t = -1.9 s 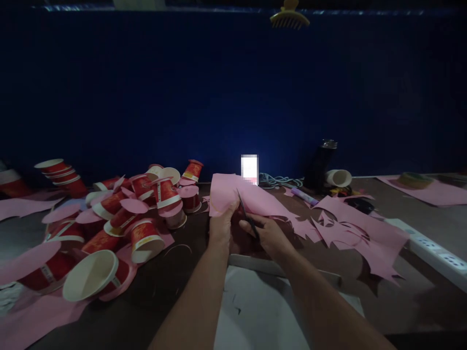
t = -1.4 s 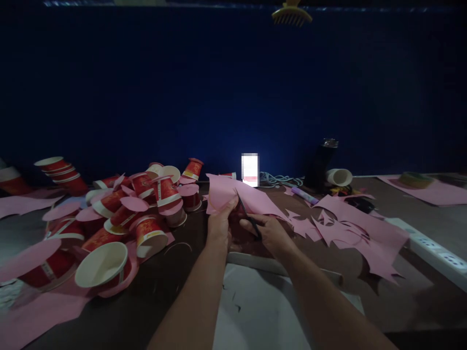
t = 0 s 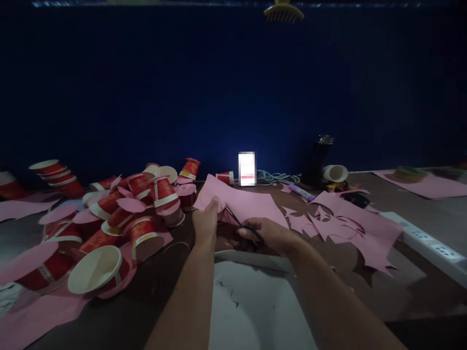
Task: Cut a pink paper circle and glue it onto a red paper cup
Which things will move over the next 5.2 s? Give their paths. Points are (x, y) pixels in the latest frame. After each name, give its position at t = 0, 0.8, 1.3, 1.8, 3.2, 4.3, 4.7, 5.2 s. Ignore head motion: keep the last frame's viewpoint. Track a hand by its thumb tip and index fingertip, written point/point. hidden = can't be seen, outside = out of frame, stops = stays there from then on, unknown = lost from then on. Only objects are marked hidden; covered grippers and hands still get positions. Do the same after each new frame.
pink paper sheet: (240, 203) (260, 200) (257, 201) hidden (248, 206) (247, 207) (246, 205) (243, 204)
black-handled scissors: (242, 226) (248, 210) (248, 209) (247, 211) (245, 221) (247, 222) (245, 223) (246, 226)
left hand: (218, 197)/(213, 197) (233, 201)/(227, 197) (235, 201)/(230, 198) unknown
right hand: (241, 233)/(239, 235) (244, 216)/(239, 213) (244, 217)/(239, 213) (244, 218)/(239, 213) (243, 231)/(240, 230) (244, 229)/(240, 231) (242, 232)/(240, 233) (243, 238)/(235, 229)

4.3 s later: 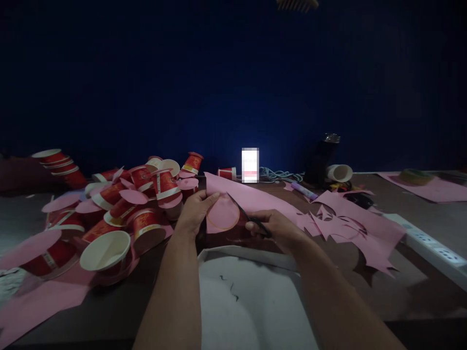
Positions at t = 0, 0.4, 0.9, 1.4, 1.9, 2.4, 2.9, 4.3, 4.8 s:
pink paper sheet: (250, 203) (249, 201) (246, 200) (248, 207) (248, 208) (247, 209) (263, 184) (258, 192) (259, 193)
black-handled scissors: (250, 218) (248, 218) (248, 221) (248, 223) (247, 225) (247, 227) (256, 202) (253, 208) (252, 207)
left hand: (220, 194)/(221, 192) (218, 193)/(219, 191) (220, 195)/(221, 192) (220, 195)/(220, 194) (220, 195)/(220, 196) (221, 196)/(221, 197) (236, 189)/(233, 188) (240, 197)/(236, 195) (239, 197)/(235, 195)
right hand: (246, 225)/(242, 226) (245, 227)/(242, 229) (246, 233)/(237, 225) (245, 235)/(236, 225) (244, 236)/(235, 229) (243, 238)/(239, 236) (250, 208)/(246, 203) (247, 212)/(242, 210) (247, 213)/(243, 209)

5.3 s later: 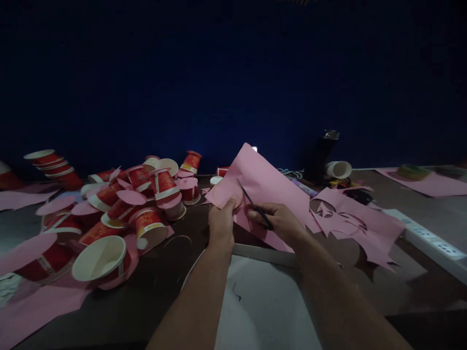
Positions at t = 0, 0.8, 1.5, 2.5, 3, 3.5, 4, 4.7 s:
pink paper sheet: (260, 192) (259, 192) (258, 197) (257, 200) (253, 207) (253, 208) (250, 210) (251, 212)

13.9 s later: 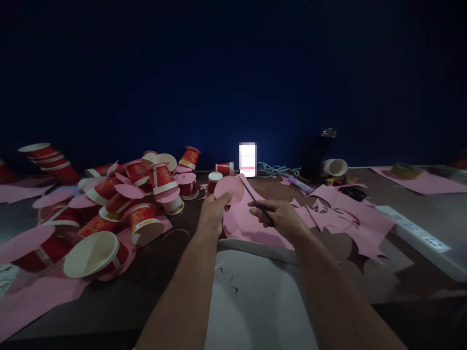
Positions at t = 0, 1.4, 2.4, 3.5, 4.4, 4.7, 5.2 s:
left hand: (234, 190)/(231, 193) (241, 194)/(236, 192) (243, 195)/(240, 193) (242, 195)/(240, 193) (240, 196)/(238, 194) stops

